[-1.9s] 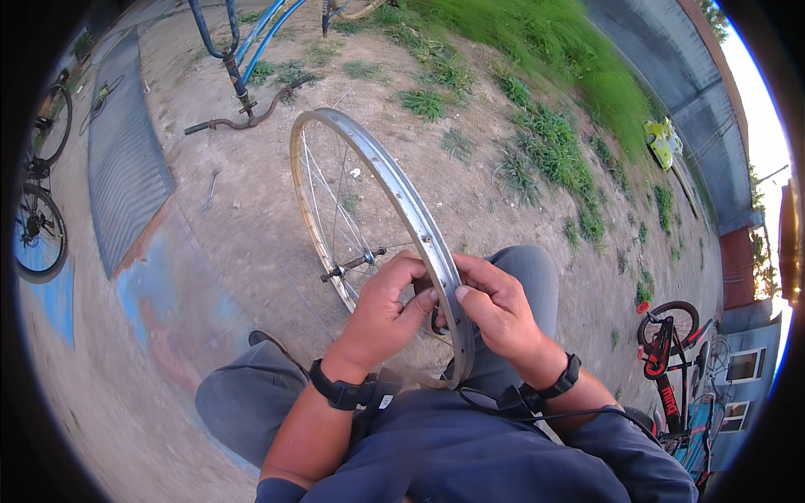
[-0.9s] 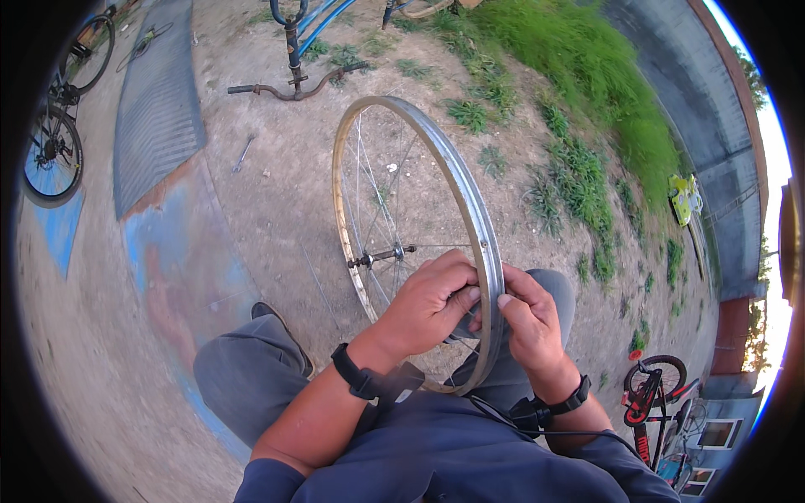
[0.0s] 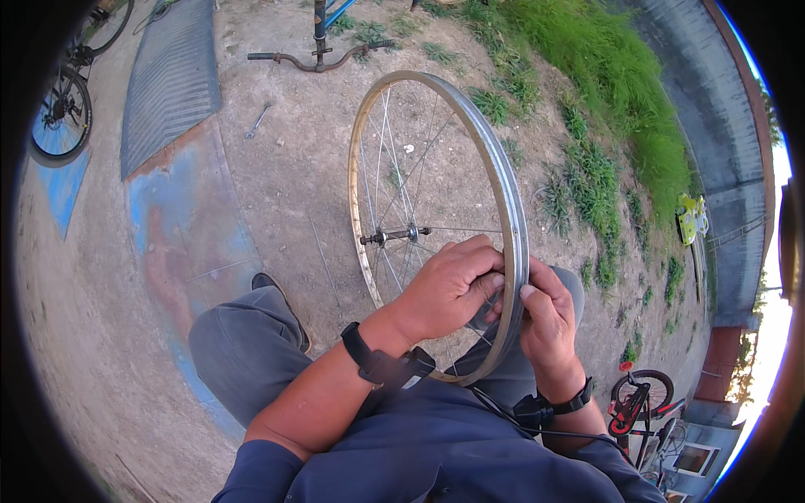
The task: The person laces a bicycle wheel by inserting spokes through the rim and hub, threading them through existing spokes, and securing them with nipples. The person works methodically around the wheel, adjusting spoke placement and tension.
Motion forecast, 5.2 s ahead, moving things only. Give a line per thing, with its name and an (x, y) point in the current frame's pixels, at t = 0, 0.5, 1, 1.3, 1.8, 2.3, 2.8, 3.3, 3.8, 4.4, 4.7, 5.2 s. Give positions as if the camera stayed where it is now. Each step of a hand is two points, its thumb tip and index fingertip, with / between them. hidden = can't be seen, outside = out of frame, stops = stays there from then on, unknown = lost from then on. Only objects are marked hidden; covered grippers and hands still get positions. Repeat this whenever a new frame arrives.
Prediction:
metal bicycle wheel with hub and spokes: (434, 229) (441, 224) (460, 153) (465, 141) (477, 140) (475, 141) (477, 142) (478, 144) (481, 137) (481, 183) (482, 195) (472, 213)
loose silver bicycle spoke: (323, 259) (323, 259) (323, 259) (323, 259) (323, 259) (323, 259) (327, 258) (329, 248) (379, 146) (447, 307) (457, 319) (394, 241)
left hand: (496, 282)/(503, 277) (397, 195)/(398, 181) (283, 216)/(285, 215) (303, 236)/(299, 238) (308, 255)/(300, 250) (311, 257)/(302, 252) (309, 254)/(298, 250) (311, 245)/(304, 245) (331, 140)/(329, 138) (404, 242)/(408, 241) (434, 356)/(440, 349) (391, 254)/(389, 254)
right hand: (525, 289)/(506, 254) (502, 253)/(508, 227) (537, 166)/(535, 143) (553, 155)/(552, 137) (581, 142)/(577, 130) (585, 135)/(582, 126) (586, 134)/(584, 126) (587, 138)/(583, 128) (574, 151)/(569, 138) (538, 244)/(535, 222) (527, 264)/(526, 245) (492, 314)/(487, 287)

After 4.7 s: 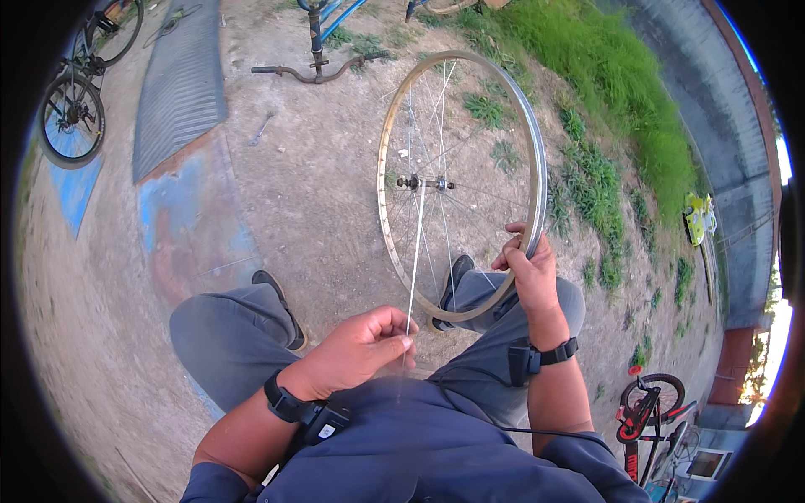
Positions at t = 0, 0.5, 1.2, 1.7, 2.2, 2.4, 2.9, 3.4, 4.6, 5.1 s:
metal bicycle wheel with hub and spokes: (459, 185) (447, 201) (454, 223) (454, 226) (456, 228) (455, 229) (456, 229) (460, 231) (427, 235) (441, 224)
loose silver bicycle spoke: (413, 287) (356, 214) (332, 226) (354, 249) (360, 259) (360, 260) (327, 219) (350, 274) (393, 193) (357, 233)
left hand: (406, 336)/(414, 331) (369, 241)/(369, 241) (353, 226)/(354, 227) (326, 285)/(329, 282) (332, 283)/(338, 281) (334, 282)/(338, 283) (354, 234)/(357, 234) (384, 300)/(387, 290) (429, 244)/(425, 249) (399, 260)/(399, 263)
right hand: (507, 251)/(506, 233) (469, 300)/(466, 275) (447, 358)/(435, 340) (442, 368)/(428, 348) (446, 371)/(432, 350) (445, 371)/(431, 350) (443, 372)/(429, 350) (447, 334)/(439, 335) (478, 292)/(477, 290) (449, 310)/(451, 310)

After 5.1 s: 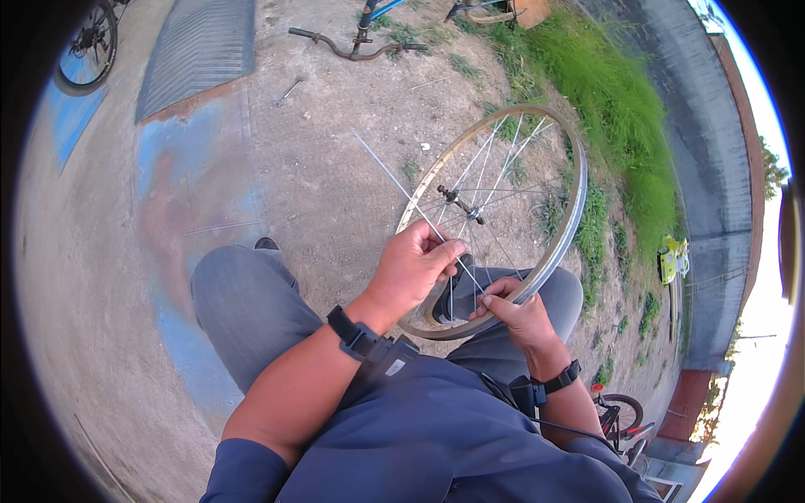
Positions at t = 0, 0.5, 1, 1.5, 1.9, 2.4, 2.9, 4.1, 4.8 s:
loose silver bicycle spoke: (420, 211) (405, 228) (412, 222) (402, 227) (411, 221) (401, 224) (408, 223) (397, 227) (412, 226)
left hand: (458, 244)/(455, 247) (443, 257)/(445, 255) (450, 258)/(452, 253) (449, 255)/(452, 250) (448, 253)/(448, 251) (448, 250)/(450, 248) (444, 243)/(445, 241) (396, 220)/(401, 211) (401, 237)/(402, 230)
right hand: (485, 298)/(484, 299) (482, 301)/(481, 301) (486, 303)/(486, 302) (486, 302)/(486, 302) (486, 301)/(485, 302) (485, 301)/(484, 302) (485, 303)/(484, 303) (490, 314)/(491, 312) (501, 321)/(500, 319)

